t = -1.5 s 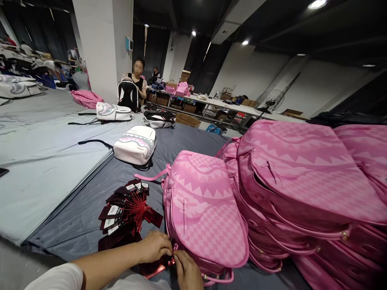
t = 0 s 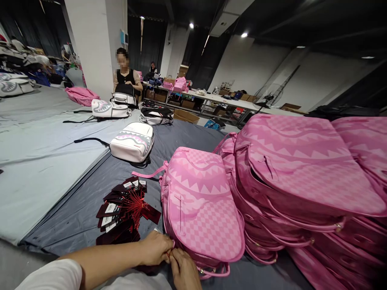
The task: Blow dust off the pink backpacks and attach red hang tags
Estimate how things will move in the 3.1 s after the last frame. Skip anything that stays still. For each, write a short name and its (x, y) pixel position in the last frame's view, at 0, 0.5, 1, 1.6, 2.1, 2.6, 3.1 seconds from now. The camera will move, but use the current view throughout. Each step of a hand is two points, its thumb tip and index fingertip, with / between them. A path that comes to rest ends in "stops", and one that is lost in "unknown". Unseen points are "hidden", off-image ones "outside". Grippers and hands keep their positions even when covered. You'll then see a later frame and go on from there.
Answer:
red and black hang tag: (154, 267) (154, 265) (157, 259) (159, 256) (160, 257) stops
left hand: (168, 258)/(167, 253) (165, 255)/(165, 257) (165, 252)/(167, 256) (163, 247)/(163, 253) (164, 246)/(163, 251) (167, 246)/(166, 252) (169, 249)/(168, 253)
right hand: (175, 256)/(168, 260) (174, 253)/(169, 259) (171, 253)/(170, 256) (172, 254)/(169, 250) (171, 251)/(170, 248) (174, 252)/(171, 248) (177, 250)/(173, 250)

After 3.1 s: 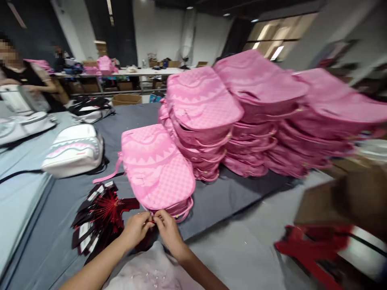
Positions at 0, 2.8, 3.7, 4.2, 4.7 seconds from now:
bunch of red hang tags: (103, 216) (178, 203) (188, 188) (193, 188) (198, 188)
red and black hang tag: (147, 236) (149, 204) hidden hidden hidden
left hand: (150, 222)/(151, 226) (196, 198)/(193, 196) (180, 193)/(183, 193) unknown
right hand: (156, 218)/(153, 221) (216, 200)/(212, 199) (192, 196)/(191, 191) unknown

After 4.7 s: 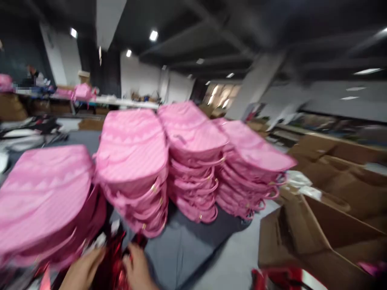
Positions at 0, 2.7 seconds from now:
left hand: (112, 230)/(111, 223) (305, 249)/(298, 250)
right hand: (126, 245)/(125, 234) (349, 275)/(320, 268)

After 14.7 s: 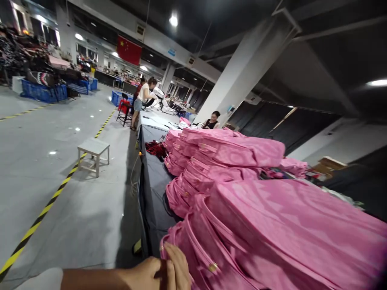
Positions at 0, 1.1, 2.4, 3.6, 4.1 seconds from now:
left hand: (170, 273)/(171, 274) (154, 152)/(155, 154) (167, 155)/(167, 158) stops
right hand: (164, 253)/(158, 240) (157, 147)/(153, 148) (167, 161)/(168, 163) (167, 157)/(166, 158) (168, 159)/(167, 160)

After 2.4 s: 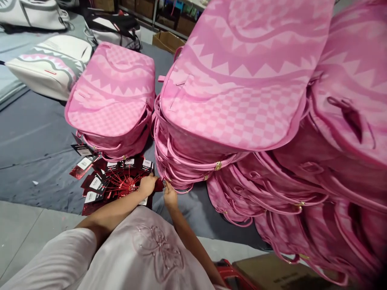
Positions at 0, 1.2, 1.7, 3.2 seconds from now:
red and black hang tag: (158, 185) (154, 195) stops
right hand: (167, 187)/(165, 180) (163, 187)/(160, 187) (166, 186)/(161, 184) (166, 184)/(161, 184)

